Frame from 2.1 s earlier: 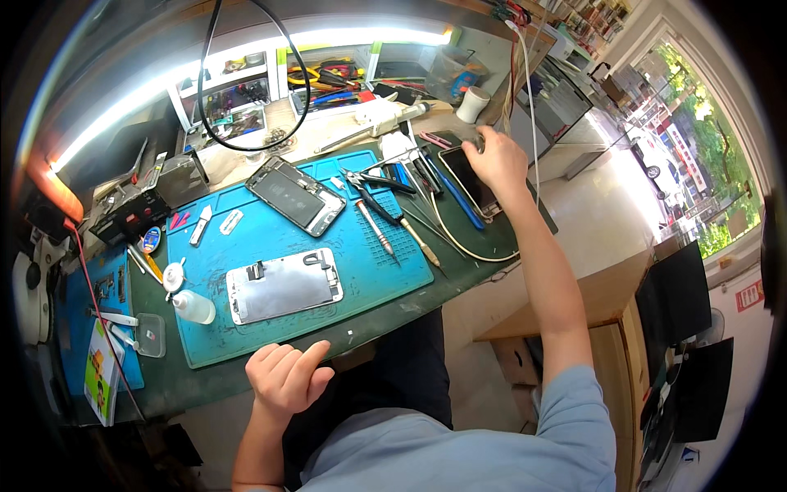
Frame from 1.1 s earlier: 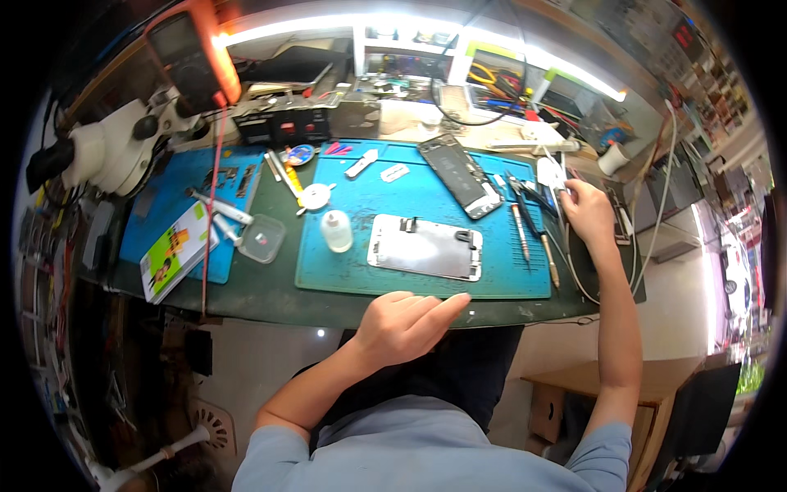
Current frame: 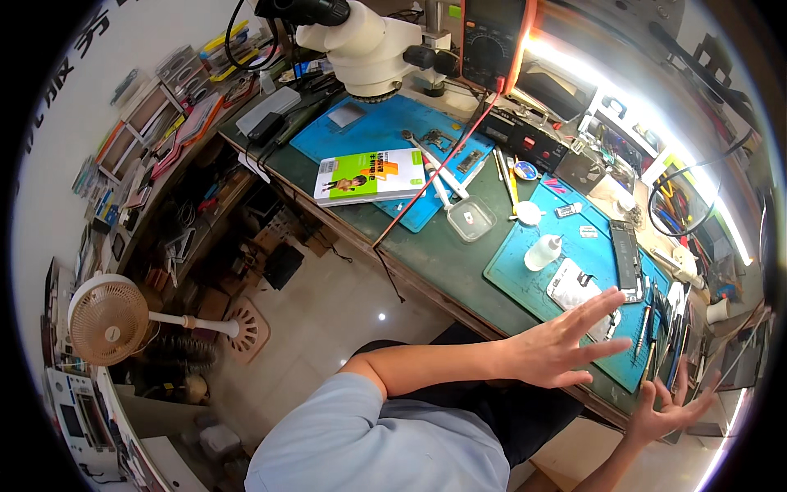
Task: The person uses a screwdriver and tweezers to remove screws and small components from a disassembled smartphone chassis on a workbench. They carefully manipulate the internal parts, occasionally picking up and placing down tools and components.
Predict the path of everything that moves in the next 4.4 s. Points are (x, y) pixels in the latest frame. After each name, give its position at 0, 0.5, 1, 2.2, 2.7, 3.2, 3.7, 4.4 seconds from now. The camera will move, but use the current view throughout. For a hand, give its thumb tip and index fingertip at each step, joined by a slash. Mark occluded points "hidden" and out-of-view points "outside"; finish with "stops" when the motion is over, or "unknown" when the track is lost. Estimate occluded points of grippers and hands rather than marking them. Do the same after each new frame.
plastic parts box with green label lid: (369, 176) (369, 176) (369, 176) (369, 176) (305, 149) (344, 162) (358, 160) (368, 166)
left hand: (586, 378)/(626, 350) (588, 353)/(559, 357) (561, 348)/(556, 348) (378, 213)/(363, 148) (293, 187)/(285, 129) (324, 193)/(322, 137) (333, 166)/(336, 129) (513, 428)/(525, 429)
right hand: (664, 381)/(694, 385) (639, 379)/(628, 404) (662, 354)/(675, 350) (644, 386)/(658, 376) (641, 384)/(655, 374) (642, 376)/(655, 365) (633, 368)/(645, 361) (631, 370)/(640, 362)

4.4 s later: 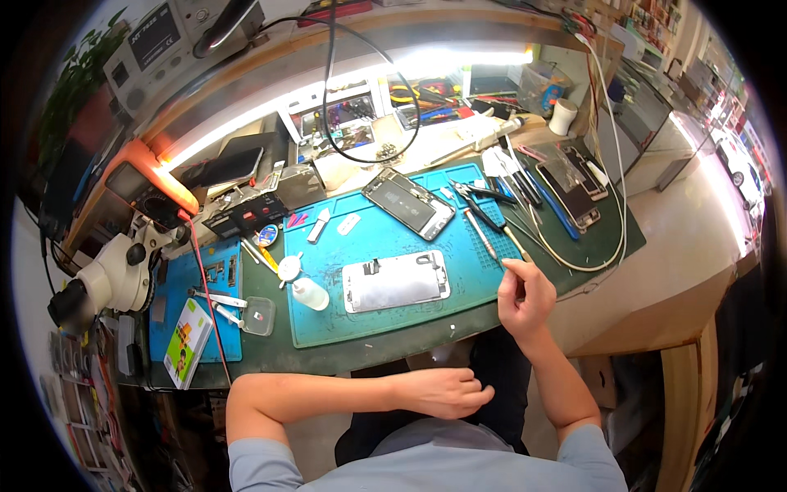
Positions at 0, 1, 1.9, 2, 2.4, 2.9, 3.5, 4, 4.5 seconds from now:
metal tweezers with yellow band: hidden hidden (538, 291) (529, 291) (487, 313) (478, 315) (510, 270) (514, 271) (523, 272)
small black earpiece speaker: hidden hidden hidden hidden (439, 278) (439, 278) (456, 269) (448, 276) (402, 318)
left hand: (466, 402)/(477, 392) (455, 388)/(466, 371) (432, 291)/(434, 262) (436, 281)/(439, 256) (431, 273)/(436, 261) (430, 270)/(435, 258) (441, 282)/(449, 255) (443, 288)/(443, 269) (393, 326)/(397, 308)
right hand: (506, 273)/(503, 262) (327, 124)/(331, 124) (501, 310)/(497, 294) (496, 292)/(491, 276) (463, 306)/(465, 292) (457, 310)/(456, 292) (501, 262)/(486, 264) (507, 262)/(493, 264) (513, 262)/(501, 264)

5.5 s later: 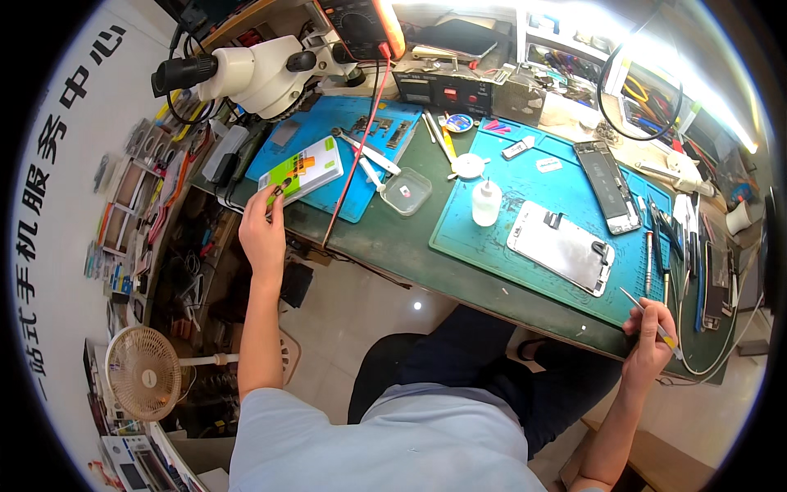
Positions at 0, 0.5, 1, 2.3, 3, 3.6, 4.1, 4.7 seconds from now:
metal tweezers with yellow band: (652, 322) (652, 320) (653, 321) (647, 324) (627, 327) (614, 331) (601, 332) (600, 330)
small black earpiece speaker: (278, 191) (270, 202) (237, 172) hidden hidden hidden hidden hidden
left hand: (278, 198)/(272, 188) (272, 209)/(270, 196) (244, 170)/(239, 159) (315, 170)/(320, 159) (570, 294)/(597, 258) (587, 263)/(607, 255) (593, 257)/(604, 252) (594, 254)/(604, 249)
right hand: (651, 308)/(640, 303) (651, 306)/(641, 303) (652, 307)/(641, 304) (644, 307)/(635, 303) (610, 307)/(621, 295) (600, 316)/(613, 299) (595, 314)/(605, 301) (592, 313)/(602, 298)

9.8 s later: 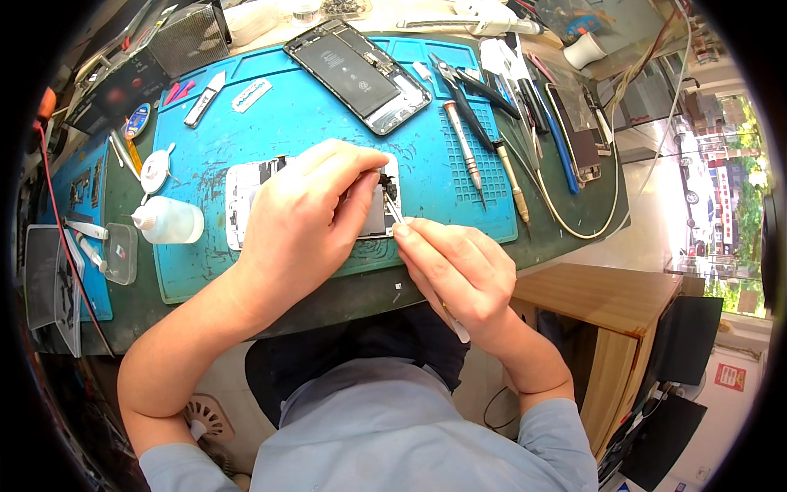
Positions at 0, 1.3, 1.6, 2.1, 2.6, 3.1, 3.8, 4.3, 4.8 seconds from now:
metal tweezers with yellow band: (425, 267) (434, 271) (430, 267) (431, 264) (436, 267) (435, 269) (433, 261) (445, 253) (453, 243)
black front camera flex cable: (385, 182) (385, 182) (385, 183) (387, 189) (389, 193) (389, 191) (382, 177) (381, 167) (271, 283)
right hand: (412, 252)/(407, 227) (417, 242)/(413, 224) (408, 241)/(410, 218) (407, 243)/(409, 217) (412, 240)/(417, 219) (415, 243)/(417, 221) (402, 236)/(419, 208) (408, 234)/(430, 207) (429, 225)/(440, 205)

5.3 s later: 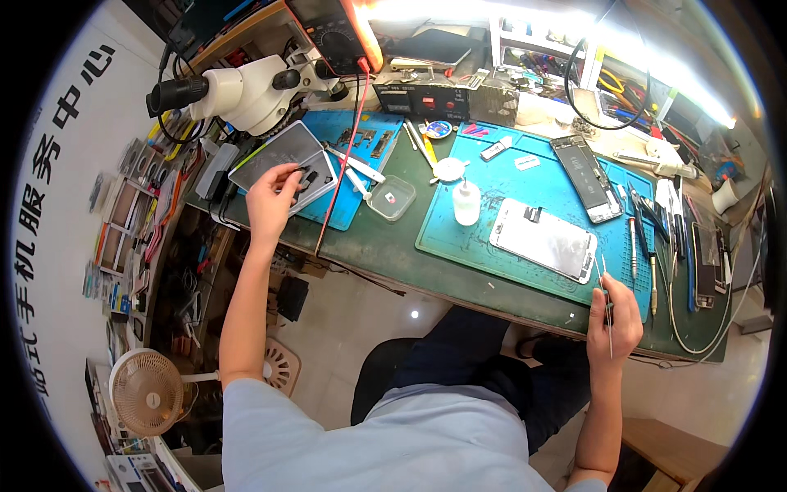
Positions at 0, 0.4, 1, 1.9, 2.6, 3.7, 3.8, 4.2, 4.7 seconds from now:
metal tweezers with yellow band: (607, 305) (607, 309) (612, 309) (611, 316) (540, 340) (531, 340) (536, 333) (640, 338) (633, 320)
black front camera flex cable: (306, 178) (309, 173) (324, 189) (346, 231) (494, 353) (482, 351) (476, 348) (300, 180) hidden
left hand: (295, 174)/(296, 166) (296, 172)/(300, 168) (319, 194)/(322, 175) (334, 226)/(344, 215) (478, 354)/(491, 352) (464, 352)/(479, 349) (460, 348)/(475, 344) (292, 183)/(294, 172) (279, 166)/(285, 151)
right hand: (599, 290)/(608, 277) (601, 293)/(609, 280) (606, 294)/(612, 280) (608, 297)/(613, 283) (505, 352)/(513, 327) (496, 351)/(505, 322) (504, 345)/(511, 318) (634, 305)/(641, 292) (622, 294)/(629, 281)

